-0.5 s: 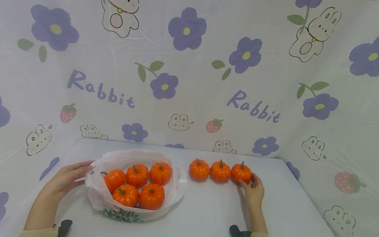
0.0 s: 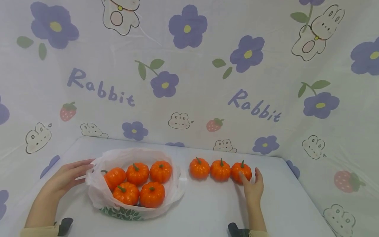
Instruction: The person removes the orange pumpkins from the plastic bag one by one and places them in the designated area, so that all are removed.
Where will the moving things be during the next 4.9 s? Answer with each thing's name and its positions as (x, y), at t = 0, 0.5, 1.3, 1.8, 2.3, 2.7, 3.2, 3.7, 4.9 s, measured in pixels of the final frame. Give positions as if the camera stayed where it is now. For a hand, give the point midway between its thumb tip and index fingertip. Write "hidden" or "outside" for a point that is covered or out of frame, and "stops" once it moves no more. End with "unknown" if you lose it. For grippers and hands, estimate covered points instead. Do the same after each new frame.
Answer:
right hand: (250, 166) (247, 161) (219, 156) (200, 160) (185, 167) (176, 173) (169, 179) (167, 182) (164, 184)

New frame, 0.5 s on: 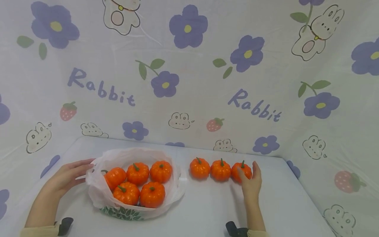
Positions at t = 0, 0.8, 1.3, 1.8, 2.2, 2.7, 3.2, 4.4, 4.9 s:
right hand: (247, 160) (219, 156) (201, 160) (185, 167) (177, 173) (169, 179) (167, 182) stops

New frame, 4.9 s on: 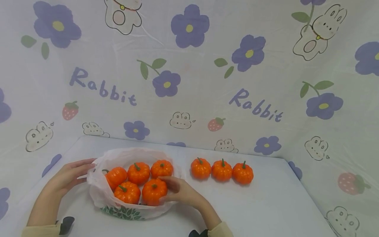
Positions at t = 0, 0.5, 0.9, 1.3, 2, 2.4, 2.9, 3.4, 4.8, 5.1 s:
small orange pumpkin: (155, 192) (159, 185) (166, 180) (179, 172) (206, 163) (219, 158) (236, 154) (249, 155) (264, 173) (264, 174)
right hand: (167, 181) (172, 176) (178, 171) (190, 166) (214, 158) (226, 154) (241, 151) (253, 152) (266, 168) (266, 169)

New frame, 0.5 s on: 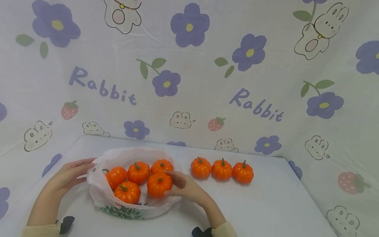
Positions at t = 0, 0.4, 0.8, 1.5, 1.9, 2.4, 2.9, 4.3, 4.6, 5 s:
small orange pumpkin: (159, 185) (167, 180) (180, 172) (207, 163) (219, 158) (236, 154) (249, 155) (265, 172) stops
right hand: (172, 175) (178, 171) (190, 165) (214, 158) (226, 154) (241, 151) (253, 152) (267, 167) stops

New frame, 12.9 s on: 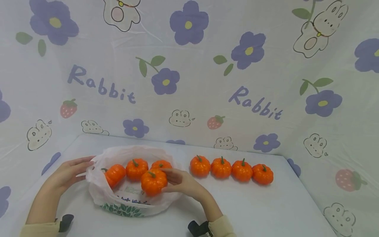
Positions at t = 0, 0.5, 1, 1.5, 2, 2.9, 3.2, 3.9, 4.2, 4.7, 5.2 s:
small orange pumpkin: (154, 182) (173, 178) (186, 179) (194, 182) (198, 181) stops
right hand: (169, 173) (184, 170) (197, 172) (204, 174) (207, 174) (210, 163) (206, 158) (191, 152) (185, 153) (176, 159) (174, 161)

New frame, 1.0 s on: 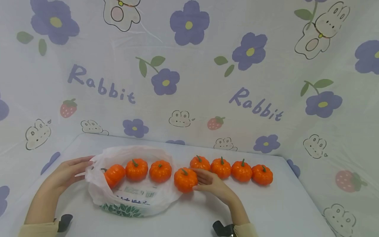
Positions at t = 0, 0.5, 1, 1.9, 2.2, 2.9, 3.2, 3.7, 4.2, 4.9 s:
small orange pumpkin: (185, 180) (193, 183) (197, 182) stops
right hand: (196, 172) (203, 174) (207, 174) (209, 163) (206, 158) (191, 152) (184, 153) (175, 160) (174, 161) (172, 163)

